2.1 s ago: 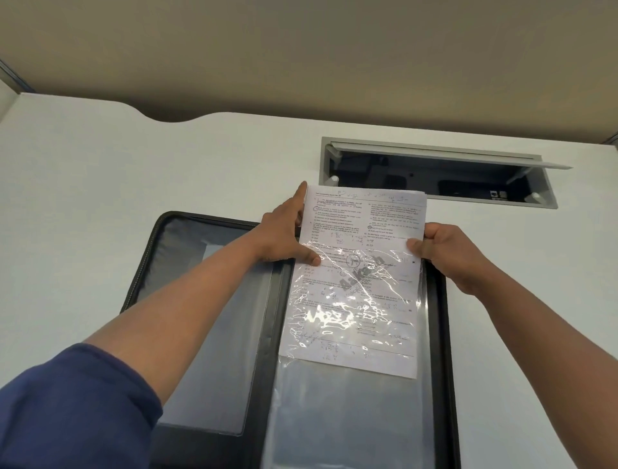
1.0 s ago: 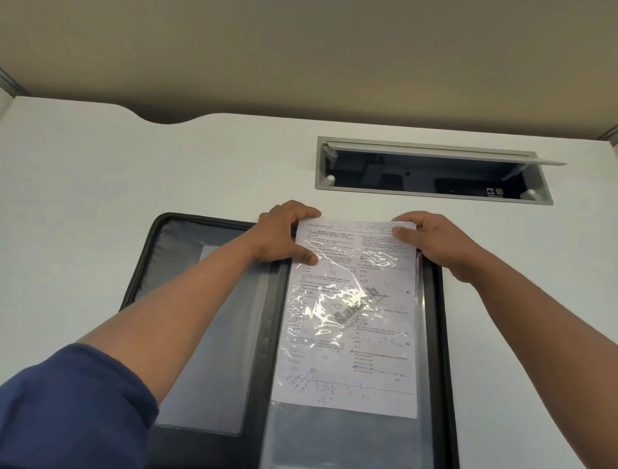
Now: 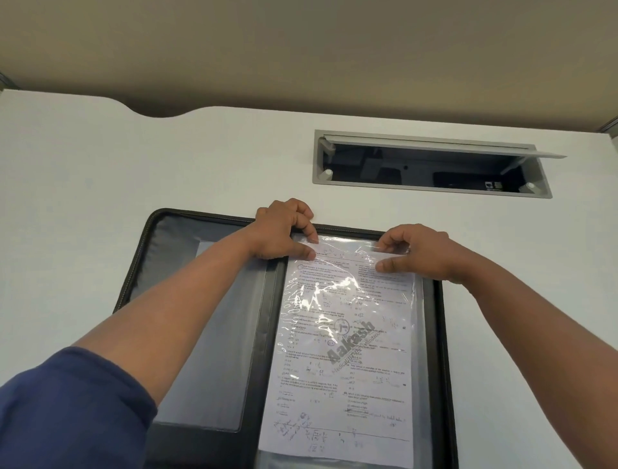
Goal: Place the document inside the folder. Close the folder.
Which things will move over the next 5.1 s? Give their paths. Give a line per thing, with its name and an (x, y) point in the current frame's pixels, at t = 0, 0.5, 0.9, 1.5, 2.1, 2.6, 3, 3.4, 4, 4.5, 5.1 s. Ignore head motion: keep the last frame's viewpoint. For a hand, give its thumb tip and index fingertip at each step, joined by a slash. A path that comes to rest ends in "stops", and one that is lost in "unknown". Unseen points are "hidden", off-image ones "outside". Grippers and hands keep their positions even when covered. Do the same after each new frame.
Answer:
printed paper document: (343, 346) (349, 347) (349, 349) (352, 363) (352, 363) (352, 363) (352, 363) (352, 363) (352, 363) hidden hidden
navy zippered folder: (268, 348) (268, 348) (268, 348) (268, 348) (268, 348) (268, 348) (269, 350) (264, 365) (320, 447) (378, 356) (357, 338)
left hand: (316, 258)/(318, 243) (315, 254)/(317, 237) (309, 262)/(299, 250) (299, 424)/(291, 349) (298, 414)/(294, 350) (215, 380)/(189, 340) (178, 375)/(114, 337) (95, 334)/(64, 332) (328, 369)/(294, 352) (324, 398)/(326, 343) (315, 421)/(305, 352)
right hand: (372, 269)/(376, 255) (387, 246)/(381, 250) (378, 282)/(373, 275) (376, 399)/(389, 356) (381, 421)/(404, 364) (368, 411)/(396, 360) (365, 410)/(394, 360) (367, 400)/(397, 350) (377, 432)/(362, 367) (472, 383)/(461, 360) (418, 388)/(434, 352)

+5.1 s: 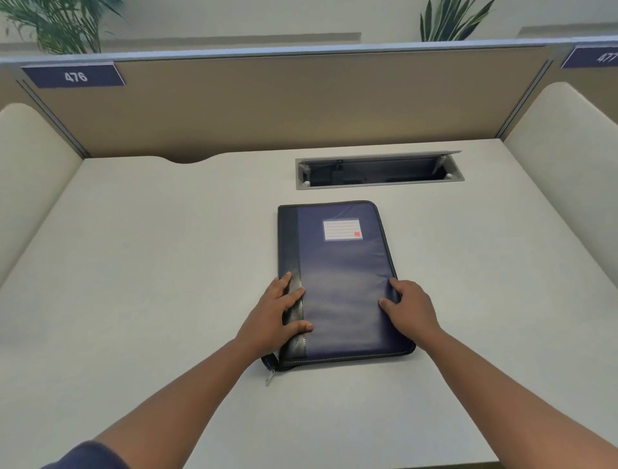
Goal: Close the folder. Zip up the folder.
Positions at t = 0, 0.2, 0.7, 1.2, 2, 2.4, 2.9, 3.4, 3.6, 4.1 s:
navy zippered folder: (338, 280) (331, 272) (326, 265) stops
left hand: (311, 324)/(300, 285) (304, 315)/(293, 279) (259, 326)/(270, 320) (255, 359)/(264, 358) (250, 347)/(254, 348) (248, 344)/(250, 345) (366, 349)/(353, 322) (367, 339)/(358, 339) (369, 339)/(360, 342) (387, 312)/(378, 310)
right hand: (382, 300)/(392, 281) (374, 291)/(384, 274) (341, 316)/(341, 313) (263, 373)/(279, 373) (323, 353)/(329, 365) (390, 344)/(397, 355) (394, 340)/(396, 349) (403, 324)/(410, 334) (399, 305)/(405, 313) (402, 301)/(399, 302)

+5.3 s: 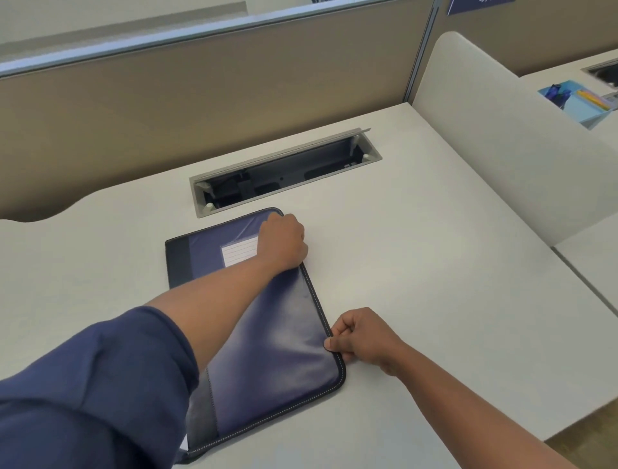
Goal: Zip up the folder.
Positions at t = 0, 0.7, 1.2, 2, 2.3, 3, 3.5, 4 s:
navy zippered folder: (253, 327) (254, 317) (255, 312) (254, 316) (253, 317) (243, 324) (233, 328) (226, 316)
left hand: (291, 241)/(294, 246) (285, 214)/(284, 216) (253, 208)/(245, 207) (164, 239)/(162, 245) (173, 272)/(167, 262) (218, 400)/(194, 355) (212, 454)/(183, 372) (207, 433)/(175, 358)
right hand: (326, 347)/(338, 341) (282, 246)/(294, 248) (283, 247)/(295, 244) (281, 249)/(294, 246) (287, 262)/(294, 247) (305, 369)/(311, 324) (307, 403)/(294, 344) (299, 385)/(285, 329)

